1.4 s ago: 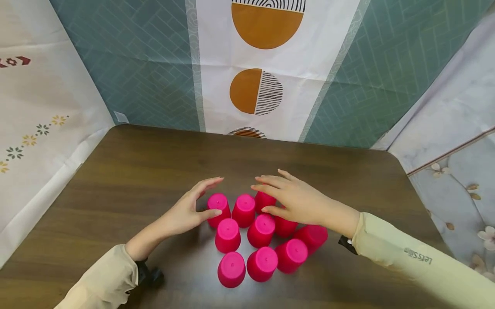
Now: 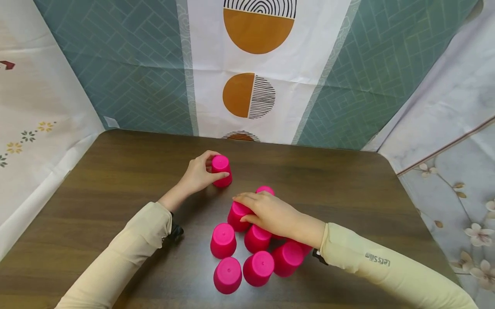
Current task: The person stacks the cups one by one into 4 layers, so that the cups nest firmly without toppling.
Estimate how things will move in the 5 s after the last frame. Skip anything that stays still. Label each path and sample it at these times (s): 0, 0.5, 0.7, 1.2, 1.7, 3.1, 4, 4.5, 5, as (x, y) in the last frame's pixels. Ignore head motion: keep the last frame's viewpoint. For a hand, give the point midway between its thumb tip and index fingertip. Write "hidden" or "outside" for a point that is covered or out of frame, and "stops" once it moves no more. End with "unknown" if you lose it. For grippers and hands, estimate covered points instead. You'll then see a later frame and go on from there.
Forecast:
pink plastic cup: (240, 215) (239, 212) (241, 205) (245, 170) (245, 158) (235, 170) stops
pink plastic cup: (224, 240) (224, 240) (224, 240) (224, 240) (224, 240) (225, 242) (225, 210) (258, 173) (272, 163)
pink plastic cup: (265, 191) (265, 191) (265, 191) (265, 191) (265, 191) (265, 191) (265, 191) (267, 203) (274, 203)
left hand: (221, 166) (219, 164) (219, 164) (218, 165) (213, 174) (227, 241) (224, 207) (258, 166) (273, 157)
right hand: (235, 212) (236, 209) (242, 203) (250, 167) (250, 151) (234, 162) (261, 194) (263, 204) (266, 209)

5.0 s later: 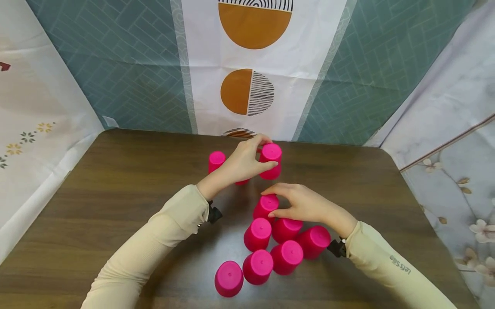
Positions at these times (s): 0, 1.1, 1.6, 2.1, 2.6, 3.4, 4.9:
pink plastic cup: (271, 161) (265, 172) (262, 171) stops
pink plastic cup: (266, 207) (265, 208) (264, 207) (271, 197) (297, 180) (284, 173) (281, 174)
left hand: (271, 155) (267, 164) (266, 162) (252, 196) (248, 234) (258, 228) (250, 229)
right hand: (265, 207) (264, 208) (263, 208) (275, 193) (305, 176) (287, 168) (286, 171)

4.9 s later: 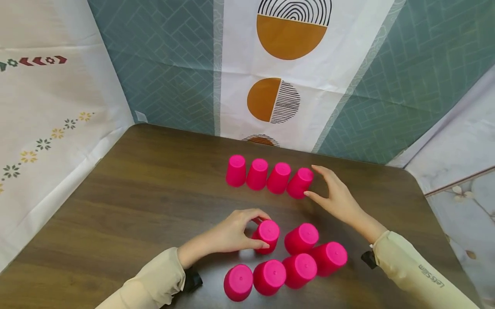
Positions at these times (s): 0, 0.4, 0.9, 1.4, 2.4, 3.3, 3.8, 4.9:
pink plastic cup: (266, 237) (259, 210) (252, 167) (243, 150) (250, 151) stops
pink plastic cup: (301, 239) (301, 239) (301, 239) (303, 239) (303, 240) (301, 241) (302, 235) (288, 158)
left hand: (267, 235) (255, 207) (246, 161) (238, 141) (249, 144) (248, 146) (233, 160) (250, 281)
right hand: (307, 181) (315, 208) (310, 234) (303, 237) (303, 238) (301, 240) (306, 234) (289, 153)

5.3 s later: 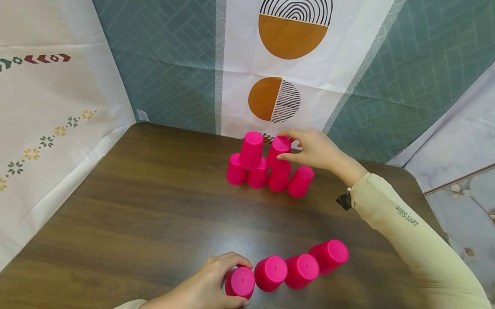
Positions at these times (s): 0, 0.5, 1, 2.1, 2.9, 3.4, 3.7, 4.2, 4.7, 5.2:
pink plastic cup: (279, 153) (270, 153) (272, 152) (272, 143) stops
pink plastic cup: (240, 282) (237, 283) (237, 283) (237, 283) (235, 221) (272, 185) (284, 171) (306, 159) stops
left hand: (249, 287) (243, 289) (244, 290) (244, 291) (236, 218) (270, 179) (289, 164) (314, 153) (313, 150) (310, 149)
right hand: (277, 148) (273, 147) (274, 146) (290, 148) (298, 199) (284, 264) (273, 277) stops

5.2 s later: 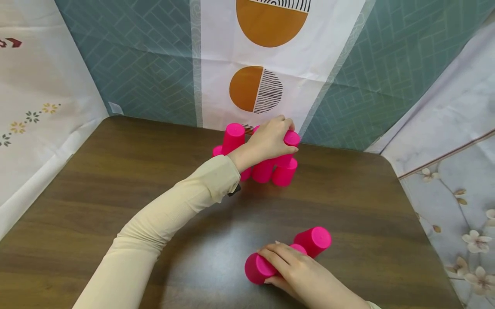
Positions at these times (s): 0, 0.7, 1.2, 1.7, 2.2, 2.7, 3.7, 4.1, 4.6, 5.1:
pink plastic cup: (260, 268) (260, 267) (260, 268) (262, 263) (282, 214) (277, 139) (239, 113) (238, 113) stops
pink plastic cup: (298, 250) (298, 250) (298, 250) (298, 250) (298, 250) (288, 255) (292, 263) stops
left hand: (292, 141) (289, 140) (290, 140) (285, 143) (282, 227) (303, 260) (303, 267) (303, 267) (303, 268) (300, 272)
right hand: (260, 271) (259, 271) (258, 269) (262, 269) (298, 212) (297, 129) (248, 101) stops

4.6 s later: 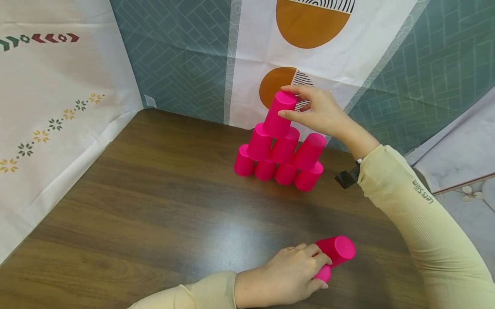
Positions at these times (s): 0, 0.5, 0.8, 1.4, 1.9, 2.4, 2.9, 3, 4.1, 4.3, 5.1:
pink plastic cup: (279, 115) (280, 115) (281, 114) (295, 111) stops
pink plastic cup: (323, 272) (321, 275) (320, 275) (316, 273) (312, 250) (328, 223) (348, 194) (350, 188) (336, 120) (333, 119) (323, 124)
left hand: (327, 277) (323, 280) (322, 280) (319, 274) (314, 247) (325, 215) (341, 180) (344, 172) (338, 106) (334, 107) (322, 108)
right hand: (280, 100) (280, 101) (282, 101) (309, 117) (331, 157) (340, 215) (341, 255) stops

